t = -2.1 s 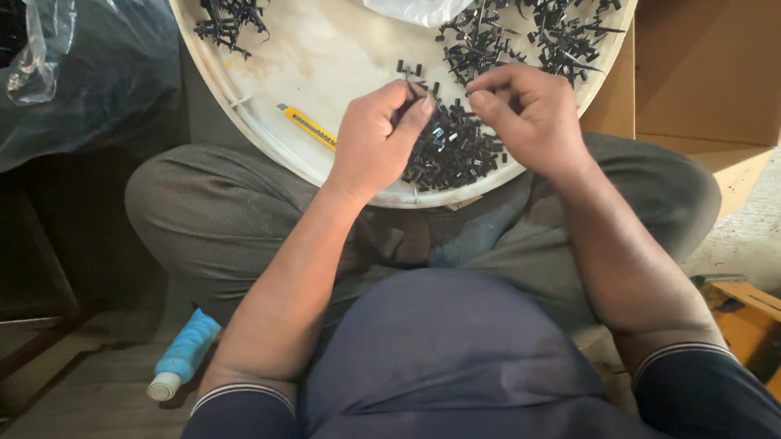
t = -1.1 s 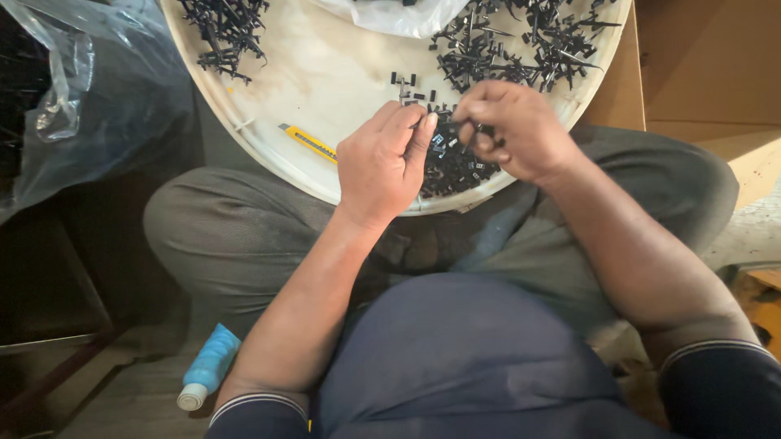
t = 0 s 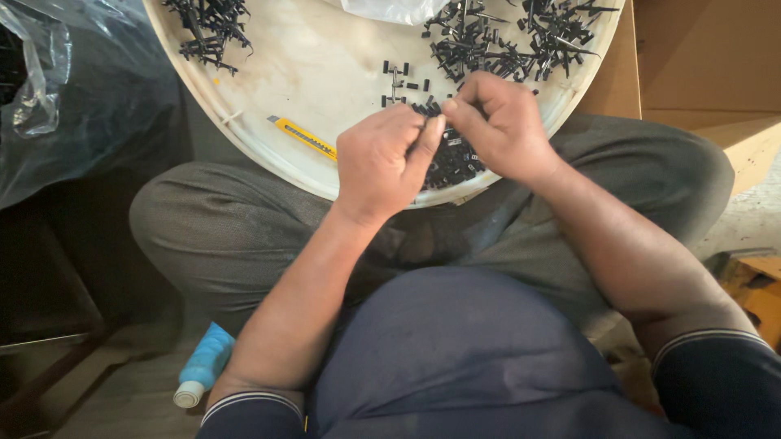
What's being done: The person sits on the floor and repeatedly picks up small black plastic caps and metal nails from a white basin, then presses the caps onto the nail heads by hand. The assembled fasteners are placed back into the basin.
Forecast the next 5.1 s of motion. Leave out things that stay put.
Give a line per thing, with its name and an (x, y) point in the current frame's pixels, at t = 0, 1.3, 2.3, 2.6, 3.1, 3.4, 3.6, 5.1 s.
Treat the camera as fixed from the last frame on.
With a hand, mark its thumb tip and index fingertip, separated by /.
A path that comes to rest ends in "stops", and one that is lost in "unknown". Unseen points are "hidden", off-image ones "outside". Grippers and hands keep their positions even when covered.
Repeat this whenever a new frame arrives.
bunch of stripped black plastic runners: hidden (346, 99) (396, 117) (406, 131) (395, 121) (390, 117) (385, 113) hidden
black plastic sprue with caps: (395, 83) (395, 83) (428, 95) (449, 107) (442, 107) (440, 109) (413, 92) hidden
left hand: (441, 119)/(417, 142) (376, 79)/(365, 91) (425, 97)/(423, 93) (446, 111)/(440, 107) (439, 107)/(435, 102) (431, 102)/(424, 102) (416, 94)/(417, 110) (436, 108)/(423, 113)
right hand: (449, 106)/(464, 120) (528, 78)/(508, 94) (481, 85)/(469, 82) (456, 104)/(465, 100) (488, 81)/(477, 90) (445, 116)/(461, 117) (445, 125)/(464, 118) (439, 135)/(450, 131)

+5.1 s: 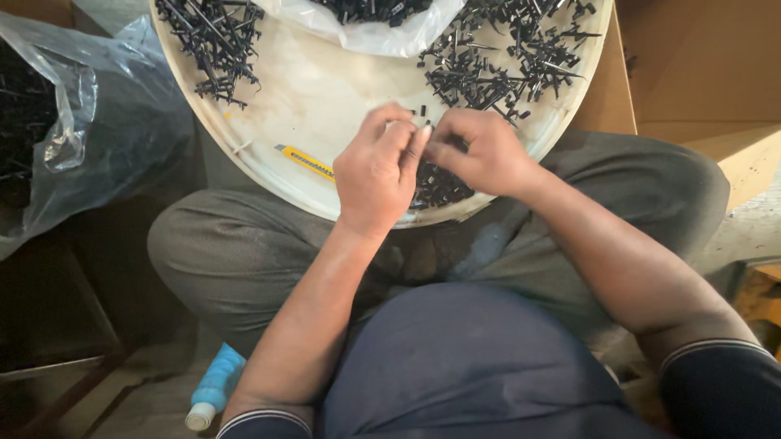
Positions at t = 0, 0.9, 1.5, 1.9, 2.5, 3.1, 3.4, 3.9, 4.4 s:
bunch of stripped black plastic runners: hidden (356, 135) (360, 140) (372, 140) (364, 144) (322, 134) (253, 80) hidden hidden
left hand: (420, 129)/(409, 134) (331, 90)/(342, 99) (359, 85)/(363, 84) (368, 100)/(370, 89) (366, 101)/(374, 95) (322, 94)/(325, 88) (265, 53)/(270, 71) outside (342, 24)/(327, 11)
right hand: (428, 154)/(439, 148) (436, 168)/(430, 157) (469, 160)/(466, 147) (484, 134)/(488, 129) (540, 83)/(538, 71) (512, 114)/(519, 92) (563, 173)/(573, 164) (553, 188)/(564, 180) (596, 201)/(606, 191)

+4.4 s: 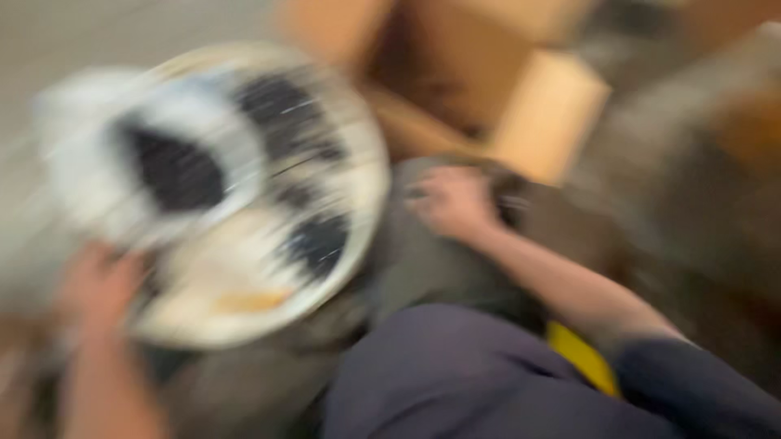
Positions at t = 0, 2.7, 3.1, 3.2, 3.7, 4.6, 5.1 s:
right hand: (411, 199)/(415, 185) (416, 251)/(404, 221) (415, 246)/(404, 216) (415, 246)/(402, 215) (413, 239)/(401, 207) (398, 227)/(386, 195) (379, 226)/(371, 212)

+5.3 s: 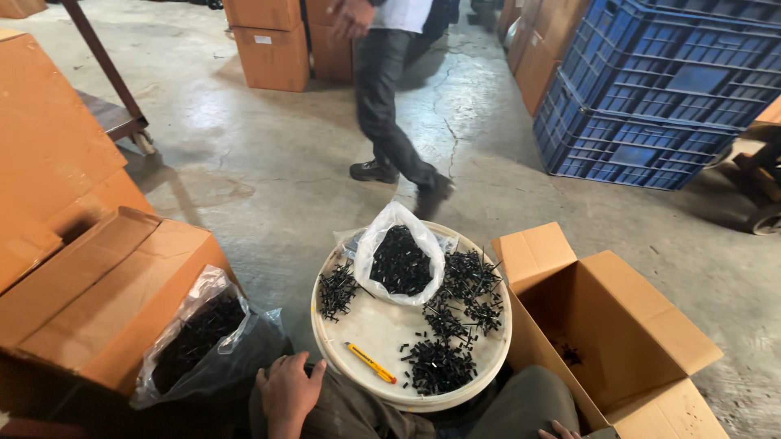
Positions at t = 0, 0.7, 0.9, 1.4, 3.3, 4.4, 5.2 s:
left hand: (322, 363)/(304, 357) (321, 368)/(303, 360) (322, 367)/(304, 360) (336, 380)/(321, 370) (445, 374)/(447, 365) (412, 370)/(401, 382) (410, 370)/(398, 385)

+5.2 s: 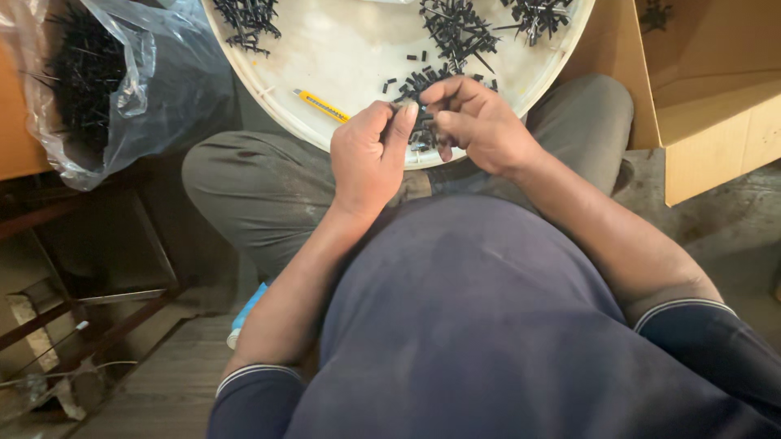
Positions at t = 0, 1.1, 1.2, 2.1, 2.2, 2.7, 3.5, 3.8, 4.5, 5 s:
black plastic sprue with caps: (421, 107) (373, 127) (371, 130) hidden hidden hidden hidden hidden hidden hidden
black plastic sprue with caps: hidden hidden hidden (471, 49) (473, 51) (432, 112) (432, 117) (428, 120) (387, 108) (419, 114)
left hand: (414, 106)/(396, 129) (365, 90)/(371, 108) (357, 92)/(363, 104) (396, 106)/(396, 106) (402, 107)/(401, 104) (394, 99)/(419, 115) (428, 129)/(420, 124) (422, 123)/(414, 117) (401, 100)/(397, 131) (417, 111)/(404, 127)
right hand: (447, 116)/(435, 101) (446, 106)/(453, 103) (465, 90)/(467, 86) (489, 32)/(493, 39) (493, 30)/(493, 40) (457, 104)/(454, 99) (446, 84)/(450, 103) (446, 111)/(443, 118) (436, 122)/(449, 121) (435, 113)/(434, 112)

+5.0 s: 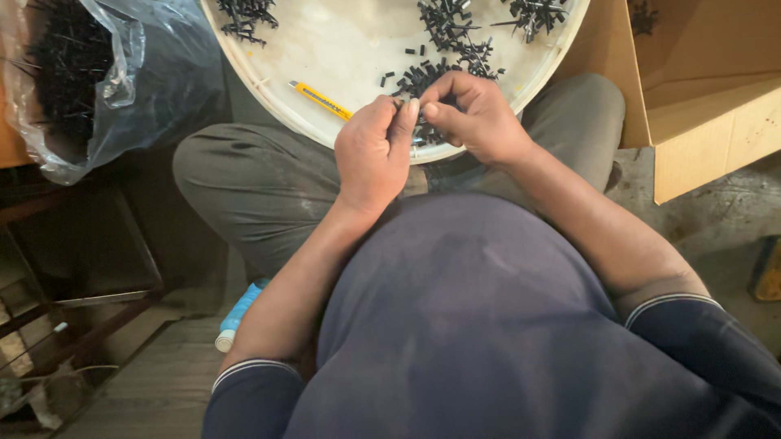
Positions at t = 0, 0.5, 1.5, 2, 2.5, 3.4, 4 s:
black plastic sprue with caps: (416, 106) (428, 112) (367, 115) hidden hidden hidden hidden
black plastic sprue with caps: hidden hidden hidden hidden (389, 84) (419, 104) (361, 89)
left hand: (415, 101)/(401, 118) (429, 114)/(413, 120) (350, 86)/(354, 91) (392, 101)/(405, 100) (394, 93)/(386, 80) (417, 110)/(407, 105) (379, 81)/(376, 113)
right hand: (432, 106)/(431, 105) (448, 86)/(445, 101) (535, 39)/(529, 38) (505, 61)/(514, 64) (458, 56)/(470, 66) (446, 61)/(446, 81) (430, 98)/(448, 100)

